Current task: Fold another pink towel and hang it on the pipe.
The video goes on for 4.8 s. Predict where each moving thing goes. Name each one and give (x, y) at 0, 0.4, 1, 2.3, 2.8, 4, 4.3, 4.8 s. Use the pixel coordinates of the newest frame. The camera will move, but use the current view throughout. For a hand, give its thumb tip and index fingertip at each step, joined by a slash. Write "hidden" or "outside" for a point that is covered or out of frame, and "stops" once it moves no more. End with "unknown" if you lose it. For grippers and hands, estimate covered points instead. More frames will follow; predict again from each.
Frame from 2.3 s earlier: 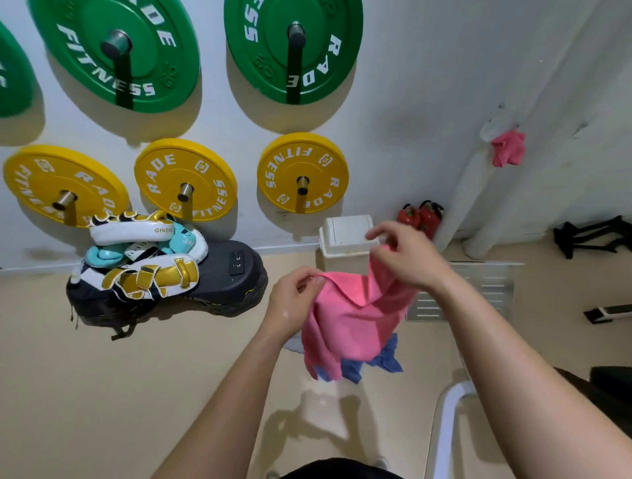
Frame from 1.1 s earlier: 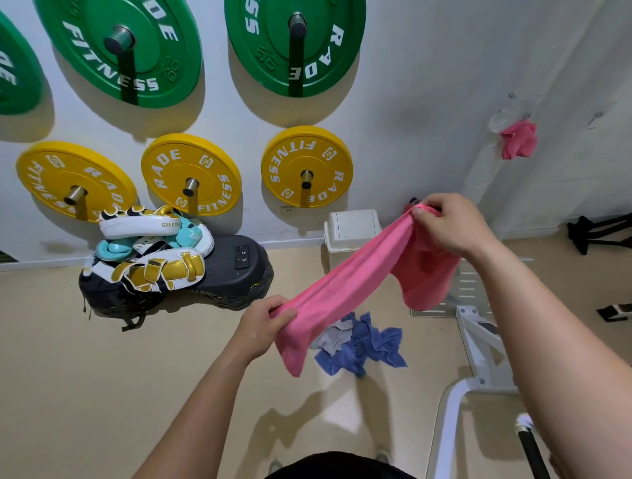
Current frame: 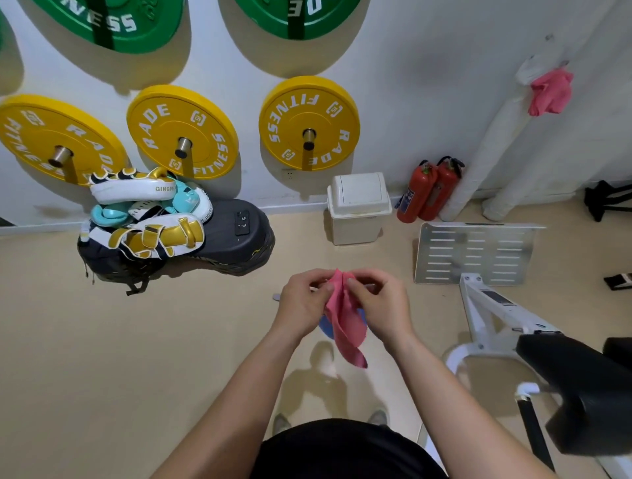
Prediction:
pink towel: (346, 316) (333, 320) (337, 308) (337, 259) (322, 243) (324, 280) (327, 278) (316, 263)
left hand: (334, 284)/(341, 276) (328, 285)/(340, 276) (332, 283)/(335, 278) (266, 281)/(266, 277) (245, 231)/(248, 227) (320, 260)/(323, 251) (305, 259)/(311, 249) (290, 243)/(285, 236)
right hand: (348, 282)/(344, 279) (344, 287)/(343, 282) (338, 288)/(334, 281) (397, 194)/(396, 197) (407, 194)/(404, 193) (318, 262)/(326, 249) (335, 245)/(331, 239) (354, 239)/(353, 233)

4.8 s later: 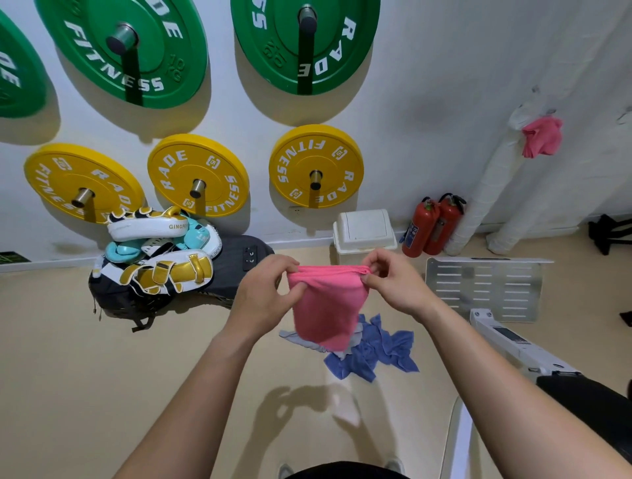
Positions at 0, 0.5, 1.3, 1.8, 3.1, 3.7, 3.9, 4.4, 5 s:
pink towel: (328, 304) (323, 304) (356, 281) (340, 298) (334, 311) (336, 320) (348, 314) (370, 306) (470, 309)
left hand: (303, 285)/(298, 278) (326, 274)/(312, 249) (322, 318)/(319, 317) (282, 276)/(273, 279) (322, 293)/(332, 286) (305, 295)/(313, 287) (326, 310)/(325, 292) (348, 291)/(344, 283) (448, 275)/(434, 270)
right hand: (364, 280)/(363, 275) (359, 282)/(346, 260) (355, 219)/(358, 219) (402, 264)/(405, 267) (363, 304)/(361, 292) (363, 307)/(359, 288) (367, 294)/(359, 287) (386, 293)/(398, 266) (491, 299)/(503, 287)

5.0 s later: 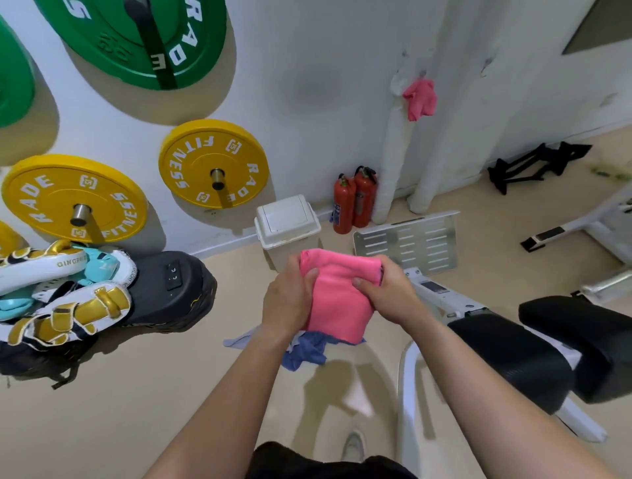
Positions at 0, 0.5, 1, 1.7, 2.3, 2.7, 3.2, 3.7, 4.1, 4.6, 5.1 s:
pink towel: (339, 294) (377, 219) (416, 151) (486, 90) (480, 86) (480, 88) (480, 91) (483, 85) (478, 90) stops
left hand: (313, 265)/(303, 262) (362, 193)/(349, 190) (404, 125)/(393, 125) (487, 72)/(470, 72) (476, 69)/(469, 73) (474, 76)/(464, 75) (483, 81)/(475, 79) (481, 78)/(472, 77) (480, 81)/(476, 74) stops
right hand: (356, 279)/(362, 266) (395, 210)/(404, 192) (435, 130)/(440, 126) (496, 76)/(504, 74) (490, 72)/(494, 72) (494, 71)/(495, 66) (486, 86)/(485, 80) (487, 83)/(494, 69) (488, 77)/(485, 80) (485, 83)/(490, 82) (483, 89)/(483, 82)

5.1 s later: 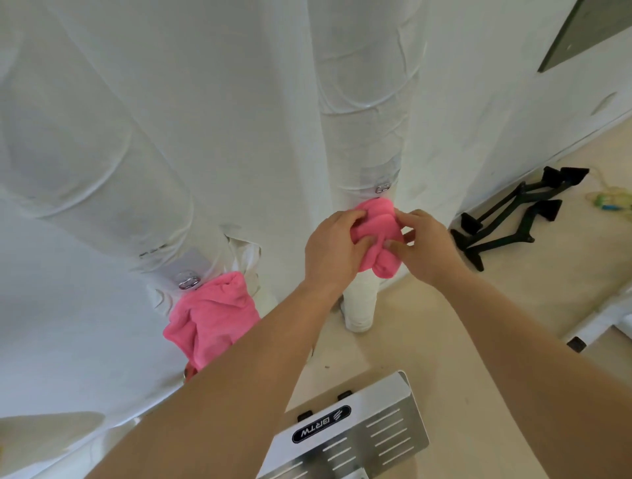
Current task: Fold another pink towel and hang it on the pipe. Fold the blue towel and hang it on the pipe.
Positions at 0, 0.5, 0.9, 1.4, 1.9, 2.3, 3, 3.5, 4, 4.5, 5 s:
left hand: (370, 236)/(366, 214) (379, 240)/(359, 217) (347, 265)/(317, 233) outside unknown
right hand: (387, 241)/(387, 216) (386, 240)/(401, 198) (387, 267)/(393, 243) outside unknown

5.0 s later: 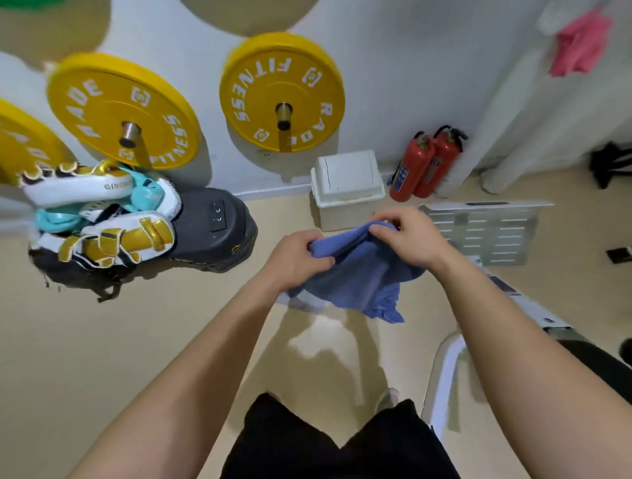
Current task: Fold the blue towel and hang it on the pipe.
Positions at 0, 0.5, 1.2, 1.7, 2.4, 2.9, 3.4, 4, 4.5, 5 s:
blue towel: (354, 272) (341, 296) (318, 306) (331, 266) (291, 341) (308, 311) (338, 256) (327, 317) (354, 324) (338, 337)
left hand: (330, 261)/(317, 258) (344, 246)/(343, 241) (313, 248)/(315, 238) (281, 275)/(287, 271) (292, 278)/(301, 282) (267, 294)/(282, 294) (235, 266)/(238, 274) (326, 286)/(331, 275) (328, 301)/(341, 289) (339, 284)/(336, 284)
right hand: (373, 228)/(367, 233) (354, 248)/(354, 237) (348, 255)/(337, 237) (347, 92)/(342, 105) (308, 303)/(297, 274) (335, 254)/(333, 272) (409, 194)/(405, 196) (345, 283)/(349, 285) (355, 283)/(348, 282) (344, 291)/(345, 283)

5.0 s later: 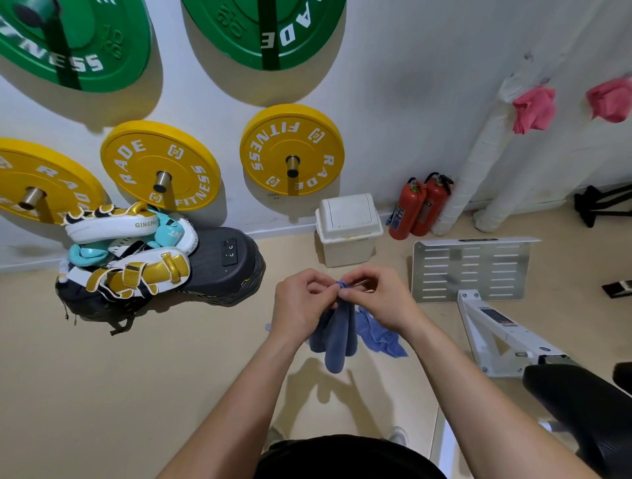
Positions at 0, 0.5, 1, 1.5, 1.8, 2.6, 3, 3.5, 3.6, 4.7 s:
blue towel: (336, 329) (345, 293) (337, 257) (332, 275) (328, 274) (333, 268) (336, 302) (341, 316) (341, 315) (321, 273)
left hand: (337, 288)/(334, 288) (328, 258)/(326, 249) (286, 292)/(290, 290) (248, 283)/(256, 279) (256, 270)/(254, 269) (257, 236)/(254, 245) (331, 276)/(332, 278) (331, 287)/(333, 275) (332, 287)/(334, 284) (304, 265)/(293, 261)
right hand: (340, 292)/(340, 285) (340, 236)/(336, 240) (367, 168)/(362, 173) (402, 218)/(395, 219) (408, 220)/(401, 222) (420, 214)/(416, 216) (352, 274)/(349, 276) (344, 284)/(339, 282) (342, 283)/(337, 282) (367, 247)/(366, 245)

